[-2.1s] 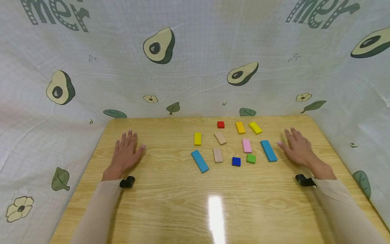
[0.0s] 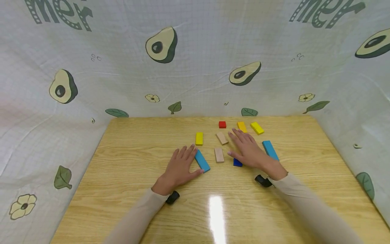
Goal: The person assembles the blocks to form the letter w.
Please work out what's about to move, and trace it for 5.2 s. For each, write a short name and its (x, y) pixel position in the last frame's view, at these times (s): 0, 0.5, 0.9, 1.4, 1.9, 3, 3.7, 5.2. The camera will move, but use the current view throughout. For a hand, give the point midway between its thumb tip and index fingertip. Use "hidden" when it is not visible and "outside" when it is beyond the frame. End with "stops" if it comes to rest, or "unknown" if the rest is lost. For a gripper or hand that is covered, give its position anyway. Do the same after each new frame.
long light blue block: (202, 161) (202, 161) (202, 161) (202, 160) (184, 156) (156, 156) stops
yellow rectangular block: (199, 139) (199, 139) (199, 139) (199, 139) (199, 139) (199, 139) (199, 139) (190, 140)
left hand: (200, 161) (204, 163) (205, 163) (204, 162) (186, 158) (155, 157) stops
right hand: (231, 143) (221, 144) (215, 144) (210, 143) (207, 142) unknown

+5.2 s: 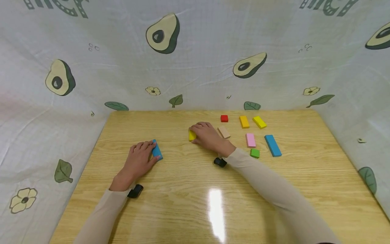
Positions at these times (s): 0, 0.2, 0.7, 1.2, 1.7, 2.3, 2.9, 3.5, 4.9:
yellow rectangular block: (192, 135) (186, 135) (171, 135) (160, 133) (155, 132) (152, 134) stops
right hand: (190, 136) (184, 136) (169, 135) (158, 133) (152, 132) (148, 134) (147, 135) (151, 136) (208, 146)

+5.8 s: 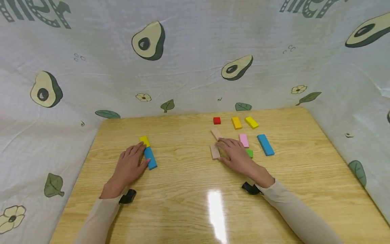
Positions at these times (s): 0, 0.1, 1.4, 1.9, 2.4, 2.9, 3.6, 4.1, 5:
dark blue square block: (234, 157) (234, 157) (234, 157) (233, 157) (207, 162) (179, 167) (165, 168) (163, 168) (161, 169)
right hand: (218, 152) (220, 153) (231, 157) (234, 159) (207, 165) (177, 170) (163, 170) (160, 171) (163, 167)

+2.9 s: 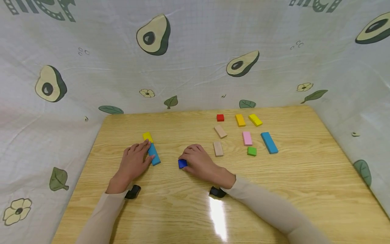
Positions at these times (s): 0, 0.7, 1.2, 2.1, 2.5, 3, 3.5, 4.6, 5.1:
dark blue square block: (182, 163) (169, 164) (166, 165) stops
plain wooden block: (218, 149) (218, 149) (218, 149) (218, 149) (218, 149) (218, 149) (218, 149) (189, 153) (181, 154)
right hand: (181, 166) (166, 166) (163, 167) (167, 164) (190, 154) (213, 150) (219, 150) (189, 154) (180, 154)

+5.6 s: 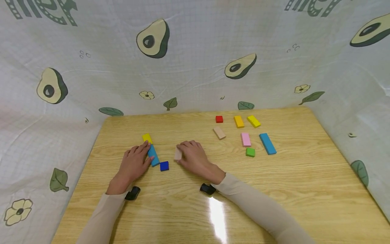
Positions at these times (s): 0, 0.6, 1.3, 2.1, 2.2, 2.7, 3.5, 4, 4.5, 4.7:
plain wooden block: (219, 133) (219, 133) (219, 133) (219, 133) (219, 133) (219, 133) (219, 133) (218, 134) (214, 135) (208, 136)
right hand: (176, 155) (174, 153) (173, 153) (175, 153) (180, 151) (208, 139) (222, 134) (220, 134) (214, 136) (209, 137)

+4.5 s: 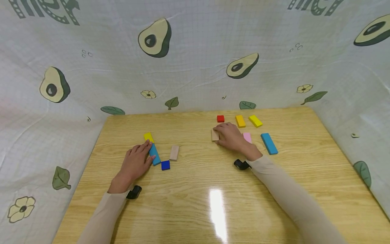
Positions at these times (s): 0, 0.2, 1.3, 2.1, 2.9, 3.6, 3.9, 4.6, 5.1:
plain wooden block: (215, 135) (209, 136) (181, 137) (177, 138) stops
right hand: (216, 136) (210, 137) (181, 137) (176, 138) (175, 140) (178, 140) (185, 140) (203, 142) (206, 137)

